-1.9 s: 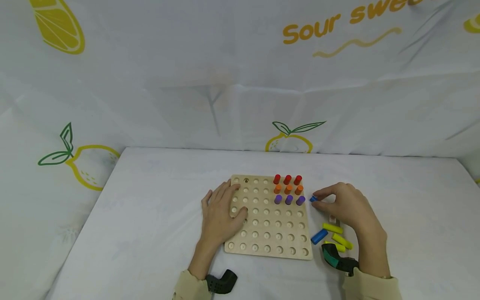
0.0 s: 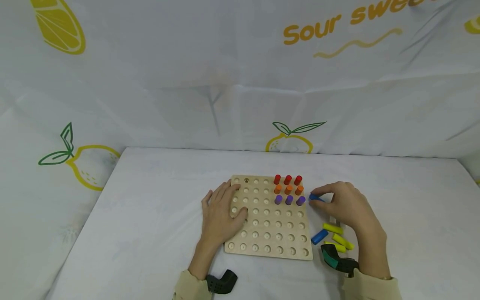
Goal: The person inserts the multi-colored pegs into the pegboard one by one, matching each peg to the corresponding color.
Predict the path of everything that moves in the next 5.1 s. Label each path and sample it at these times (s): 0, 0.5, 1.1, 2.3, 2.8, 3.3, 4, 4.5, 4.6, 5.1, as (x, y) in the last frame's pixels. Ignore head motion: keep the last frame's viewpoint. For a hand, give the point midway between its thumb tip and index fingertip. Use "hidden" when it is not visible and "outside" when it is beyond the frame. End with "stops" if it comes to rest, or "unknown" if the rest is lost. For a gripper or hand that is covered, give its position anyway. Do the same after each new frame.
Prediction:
blue peg: (316, 197) (312, 198) (313, 198) (297, 204) (286, 208) (279, 211) stops
right hand: (318, 202) (316, 203) (319, 203) (303, 209) (292, 213) (284, 215) (284, 216) (285, 215) (285, 214) (308, 226)

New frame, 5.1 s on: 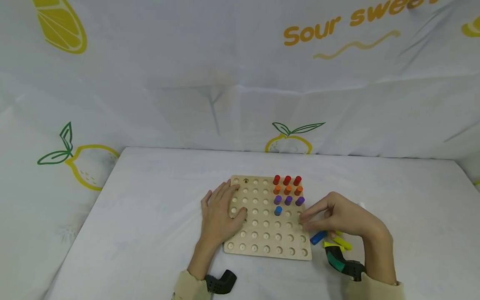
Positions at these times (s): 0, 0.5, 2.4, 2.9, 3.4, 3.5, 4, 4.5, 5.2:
blue peg: (319, 238) (318, 237) (315, 215) (316, 213) (314, 208) (313, 207) (309, 205) (305, 206) (297, 208)
right hand: (308, 226) (317, 237) (316, 219) (316, 220) (317, 215) (316, 215) (314, 212) (312, 212) (301, 214)

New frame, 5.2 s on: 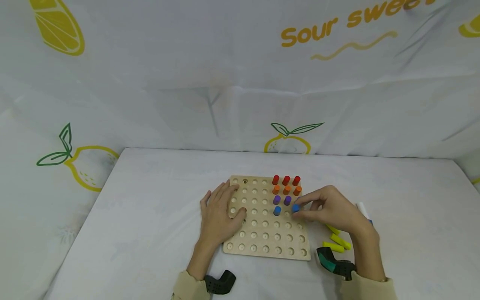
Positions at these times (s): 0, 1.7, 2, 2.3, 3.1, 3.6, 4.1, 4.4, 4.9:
right hand: (299, 214) (291, 215) (292, 216) (293, 216) (300, 215) (309, 210) (322, 210) (345, 213) (371, 217)

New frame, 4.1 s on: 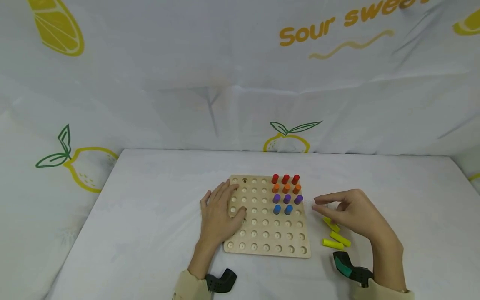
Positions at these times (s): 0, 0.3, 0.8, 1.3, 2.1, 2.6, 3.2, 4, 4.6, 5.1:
blue peg: (369, 227) (369, 227) (369, 227) (369, 227) (370, 223) (368, 219) (364, 210) (344, 200) (318, 201) (304, 206)
right hand: (322, 208) (344, 211) (370, 214) (380, 220) (377, 228) (374, 225) (370, 215) (348, 206) (322, 207) (309, 211)

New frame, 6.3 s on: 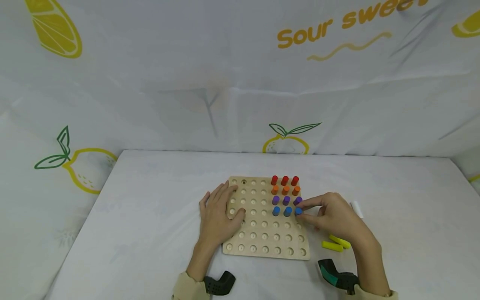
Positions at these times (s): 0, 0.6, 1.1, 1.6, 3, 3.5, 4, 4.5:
yellow peg: (330, 226) (330, 226) (330, 226) (330, 226) (317, 217) (316, 218) (315, 212) (308, 212)
right hand: (303, 216) (306, 216) (323, 217) (333, 223) (322, 222) (319, 223) (318, 218) (312, 218)

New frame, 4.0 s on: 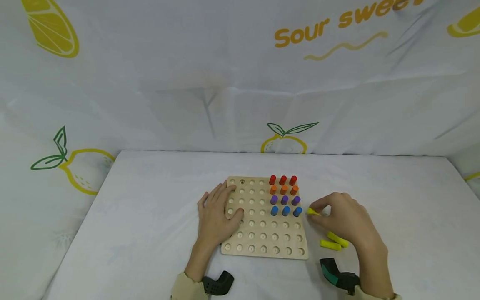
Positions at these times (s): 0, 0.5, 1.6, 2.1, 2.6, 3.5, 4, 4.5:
yellow peg: (313, 212) (306, 211) (297, 213) (287, 215) (278, 219) (275, 223) stops
right hand: (316, 217) (311, 217) (303, 218) (292, 221) (283, 225) (280, 230) stops

